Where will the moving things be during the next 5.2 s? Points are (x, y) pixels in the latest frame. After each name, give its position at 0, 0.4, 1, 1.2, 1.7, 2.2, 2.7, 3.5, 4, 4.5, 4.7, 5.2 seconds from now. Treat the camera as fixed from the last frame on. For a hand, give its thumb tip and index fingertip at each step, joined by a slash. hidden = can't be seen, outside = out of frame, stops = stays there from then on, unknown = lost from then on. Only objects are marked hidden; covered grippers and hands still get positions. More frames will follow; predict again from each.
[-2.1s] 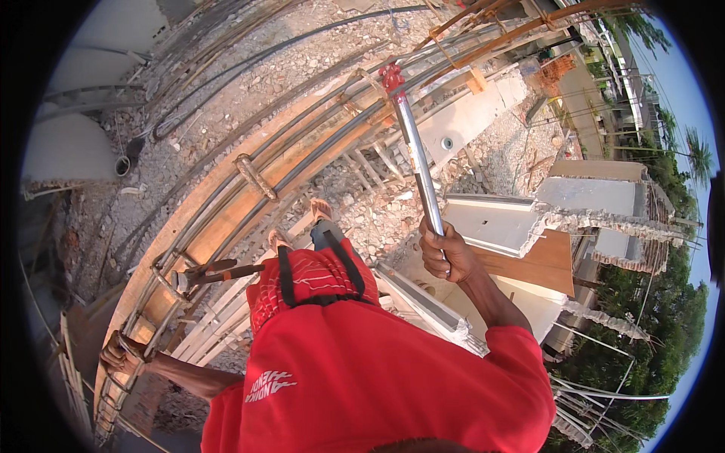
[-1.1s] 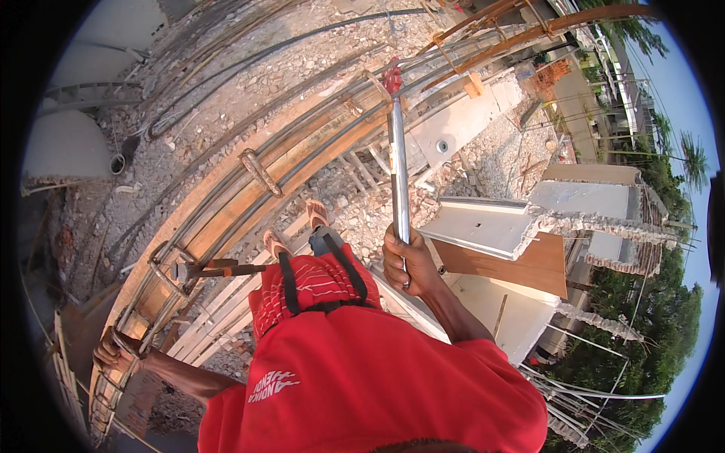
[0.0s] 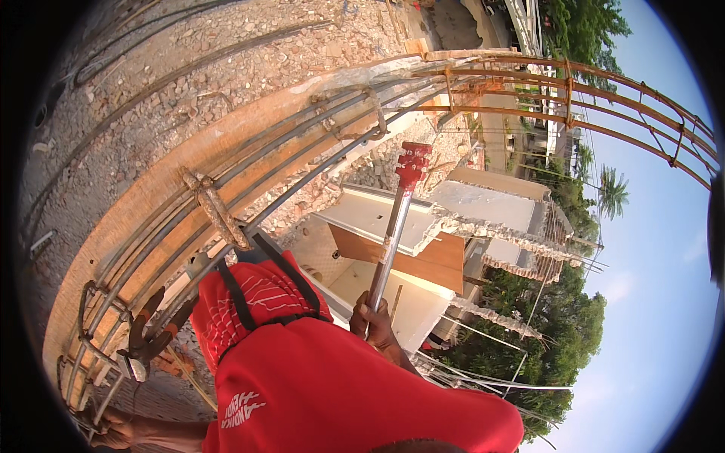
steel rebar bender with red head: (395, 224) (438, 228) (413, 148) (399, 144) (403, 143) (421, 168) (394, 179) (340, 226) (358, 232) (365, 235) (369, 220) (356, 198)
thin tie wire: hidden hidden hidden hidden (142, 405) (142, 372) (137, 385) hidden hidden hidden hidden hidden
right hand: (362, 304)/(362, 310) (363, 285)/(365, 288) (355, 224)/(358, 227) (354, 221)/(355, 222) (351, 229)/(352, 228) (353, 259)/(353, 253) (333, 283)/(334, 269) (314, 313)/(315, 319) (319, 293)/(317, 309) (326, 288)/(324, 304) (327, 277)/(326, 286) (333, 269)/(332, 282)

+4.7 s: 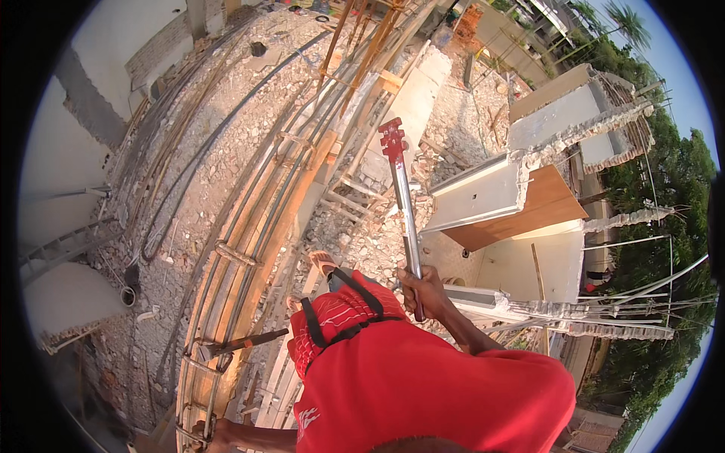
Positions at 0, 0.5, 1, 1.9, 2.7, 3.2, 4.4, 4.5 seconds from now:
steel rebar bender with red head: (404, 207) (383, 198) (370, 168) (375, 137) (374, 135) (376, 134) (380, 117) (380, 116)
left hand: (190, 445)/(187, 436) (186, 449)/(181, 443) outside outside (268, 149)/(259, 175) (268, 154)/(256, 166) (277, 152)/(263, 160) (277, 151)/(263, 160)
right hand: (398, 273)/(404, 282) (397, 264)/(407, 276) (409, 228)/(423, 236) (429, 153)/(437, 148) (441, 149)/(442, 139) (447, 149)/(448, 140) (443, 135)/(445, 129) (443, 133)/(445, 127)

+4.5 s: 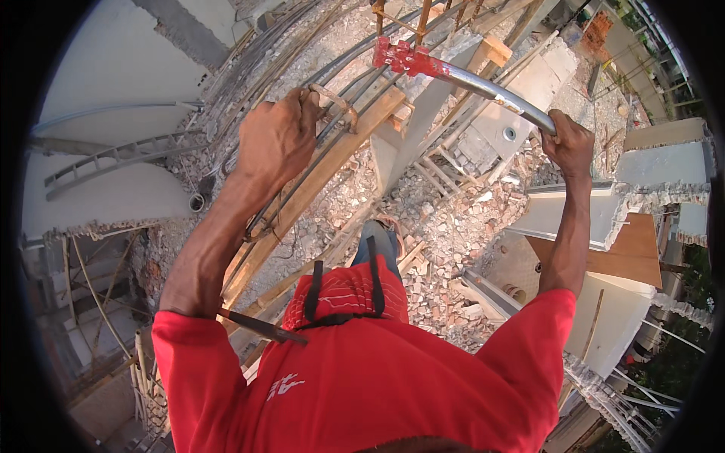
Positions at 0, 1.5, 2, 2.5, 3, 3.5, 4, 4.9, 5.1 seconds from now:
steel rebar bender with red head: (472, 83) (471, 67) (496, 123) (477, 190) (470, 186) (459, 191) (446, 155) (456, 118) (457, 113)
thin tie wire: hidden hidden hidden hidden (297, 208) (387, 269) (352, 255) (346, 197) (344, 202)
left hand: (313, 97)/(302, 104) (316, 100)/(306, 103) (324, 104)/(315, 104) (322, 113)/(309, 112) (270, 62)/(294, 98) (215, 149)/(285, 127) (286, 204)/(304, 194) (346, 136)/(336, 137) (342, 140)/(334, 137)
right hand: (546, 127)/(550, 120) (534, 83)/(545, 82) (522, 154)/(528, 161) (454, 226)/(459, 244) (459, 222)/(465, 236) (459, 230)/(464, 242) (460, 203)/(473, 214) (513, 139)/(527, 143) (521, 131)/(537, 144)

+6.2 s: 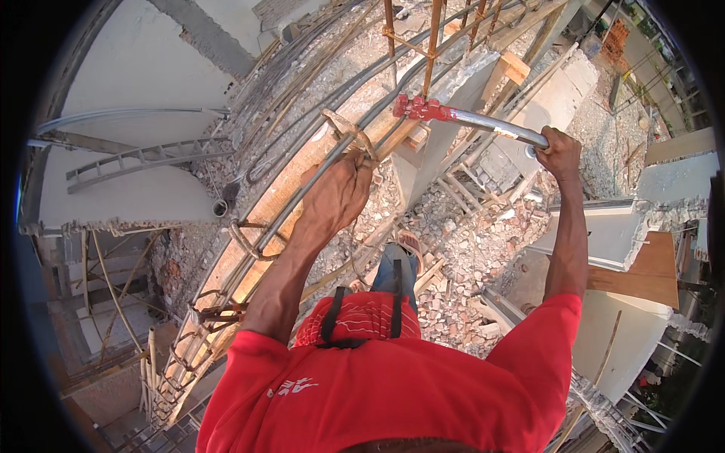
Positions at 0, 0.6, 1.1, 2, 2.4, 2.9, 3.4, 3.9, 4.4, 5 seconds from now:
steel rebar bender with red head: (476, 120) (489, 181) (476, 214) (474, 225) (446, 228) (416, 236) (203, 301) (197, 304) (178, 301) (178, 301)
thin tie wire: (353, 243) (345, 246) (336, 248) hidden hidden (281, 374) (276, 376) (270, 379) (264, 382) (500, 250)
left hand: (365, 166)/(358, 163) (341, 243)/(343, 223) (280, 211)/(248, 199) (310, 201)/(331, 183) (252, 348)/(267, 331) (236, 355)/(244, 341) (239, 384)/(244, 373) (228, 391)/(235, 379) (202, 392)/(229, 378) (439, 141)/(411, 104)
right hand: (535, 136)/(547, 139) (493, 237)/(504, 248) (485, 269)/(502, 281) (500, 268)/(518, 271) (487, 264)/(506, 259) (449, 289)/(478, 274) (222, 283)/(187, 258) (209, 290)/(188, 257) (279, 387)/(272, 366) (486, 288)/(490, 273)

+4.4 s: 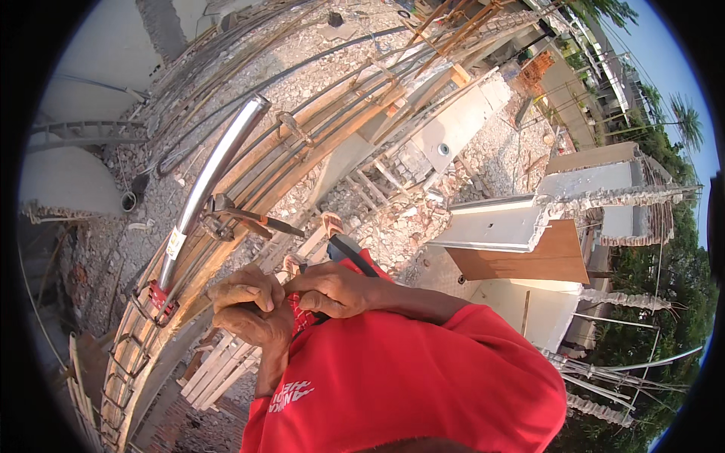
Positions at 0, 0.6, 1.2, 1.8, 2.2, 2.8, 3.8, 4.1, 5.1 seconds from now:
thin tie wire: (290, 297) (456, 184) (451, 172) (466, 202) (488, 155) (452, 53) (455, 47) stops
left hand: (216, 323)/(254, 292) (439, 96)/(418, 75) (412, 69)/(393, 67) (416, 66)/(397, 67) (413, 66)/(397, 61) (407, 75)/(388, 68) (451, 56)/(444, 38) (454, 41)/(444, 45) (452, 41)/(443, 45)
right hand: (297, 311)/(281, 291) (447, 213)/(448, 202) (451, 186)/(446, 183) (463, 217)/(459, 211) (485, 173)/(483, 165) (464, 69)/(454, 61) (455, 60)/(448, 54) (458, 59)/(449, 56) (466, 46)/(462, 49)

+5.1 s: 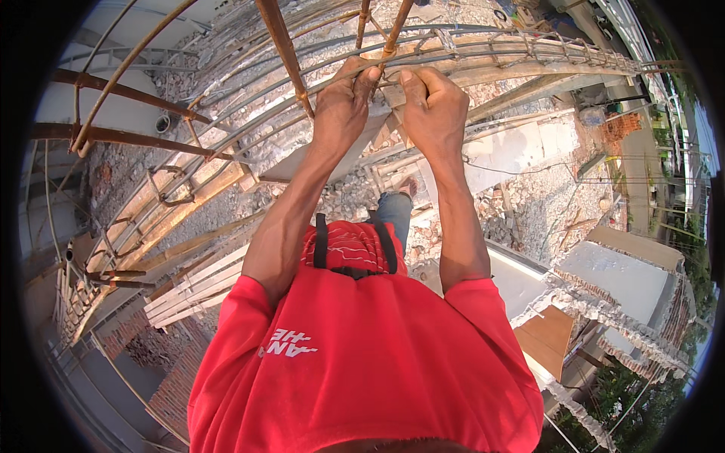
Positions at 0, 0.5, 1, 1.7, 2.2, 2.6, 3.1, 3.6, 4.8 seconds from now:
pincer pliers with orange-banded handles: (117, 279) (117, 279) (108, 272) (106, 277) (93, 258) (121, 291) (375, 181) (407, 155) (406, 129)
thin tie wire: (391, 75) (396, 107) (396, 107) (396, 107) (396, 107) (396, 107) (396, 107) (396, 107) (382, 82)
left hand: (378, 68)/(375, 73) (305, 167)/(299, 155) (114, 271)/(119, 272) (104, 273)/(120, 272) (87, 261)/(91, 264) (101, 289)/(128, 292) (244, 137)/(261, 115) (225, 87)/(232, 63) (235, 75)/(224, 59)
right hand: (404, 81)/(401, 85) (399, 138)/(404, 123) (335, 162)/(348, 131) (312, 196)/(314, 180) (273, 205)/(271, 191) (214, 314)/(182, 224) (358, 208)/(350, 196) (398, 185)/(399, 179) (411, 155)/(403, 133)

